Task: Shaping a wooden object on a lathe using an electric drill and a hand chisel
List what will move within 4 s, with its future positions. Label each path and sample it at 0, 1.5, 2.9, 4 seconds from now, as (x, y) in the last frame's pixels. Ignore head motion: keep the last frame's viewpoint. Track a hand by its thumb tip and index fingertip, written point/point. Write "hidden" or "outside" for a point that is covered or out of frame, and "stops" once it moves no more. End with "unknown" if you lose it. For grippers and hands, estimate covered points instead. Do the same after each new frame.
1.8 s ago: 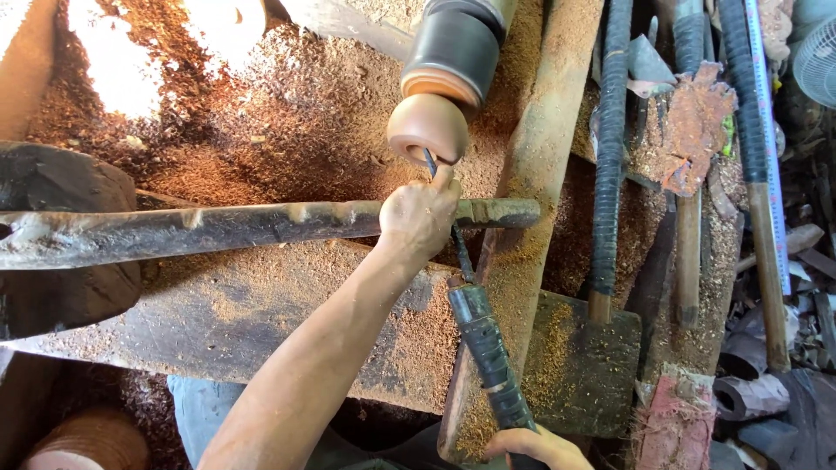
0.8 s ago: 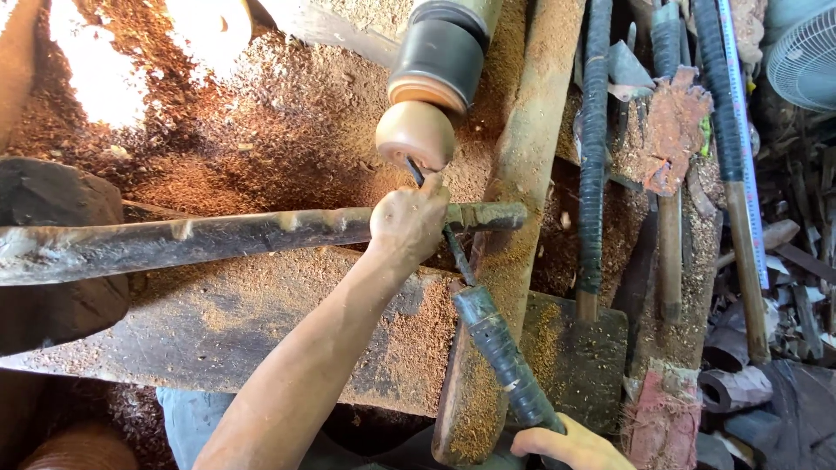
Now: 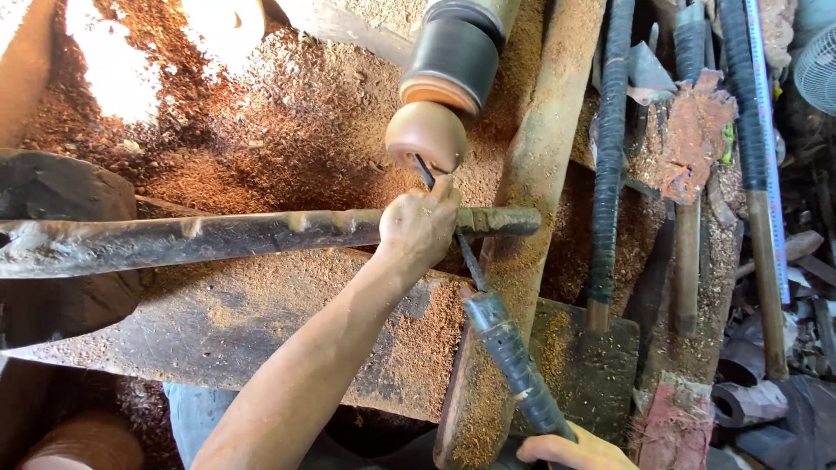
long chisel with black-wrapped handle: (513, 364) (473, 370) (511, 370) (460, 375)
right hand: outside/(518, 455) outside/(470, 469) outside outside/(447, 469)

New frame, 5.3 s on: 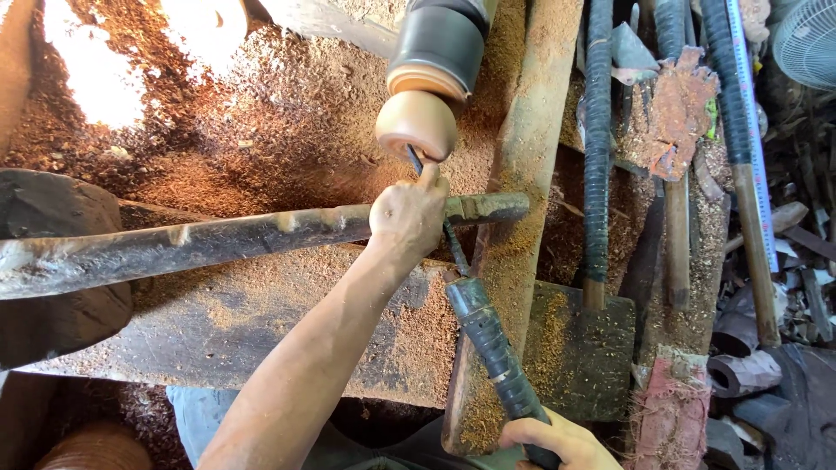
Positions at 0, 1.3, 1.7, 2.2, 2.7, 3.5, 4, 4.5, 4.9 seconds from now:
long chisel with black-wrapped handle: (494, 351) (477, 354) (461, 355) (469, 354) (487, 351) (525, 381) (632, 427) outside outside
left hand: (427, 211)/(434, 187) (427, 211)/(438, 182) (432, 212)/(441, 183) (427, 211)/(437, 188) (426, 209)/(433, 184) (435, 232)/(459, 203) (423, 190)/(428, 151) (417, 196)/(425, 159) (423, 195)/(422, 146)
right hand: (515, 463)/(505, 448) (491, 465)/(481, 442) outside/(464, 450) (483, 468)/(476, 448) (512, 463)/(504, 446) unknown

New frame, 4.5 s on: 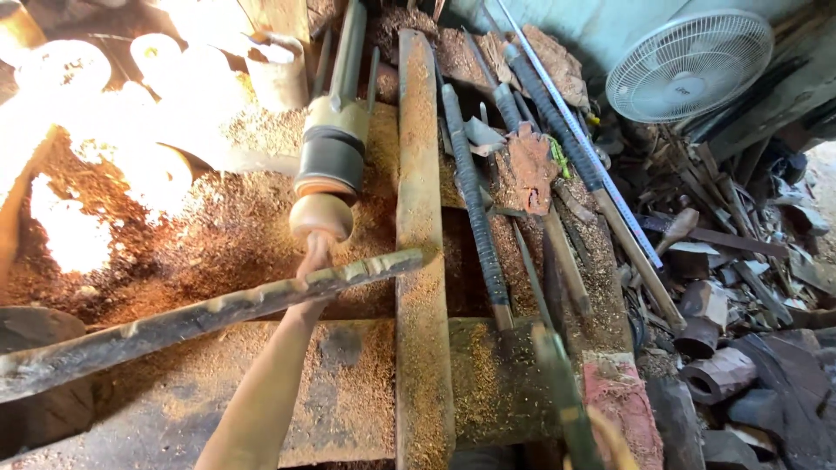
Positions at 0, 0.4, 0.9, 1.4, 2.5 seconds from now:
long chisel with black-wrapped handle: (567, 398) (576, 252) (514, 222) (524, 257) (508, 271)
right hand: (567, 459)/(574, 389) (596, 308)/(589, 245) (516, 285)/(522, 239) (522, 352)/(541, 329) (415, 423)/(431, 394)

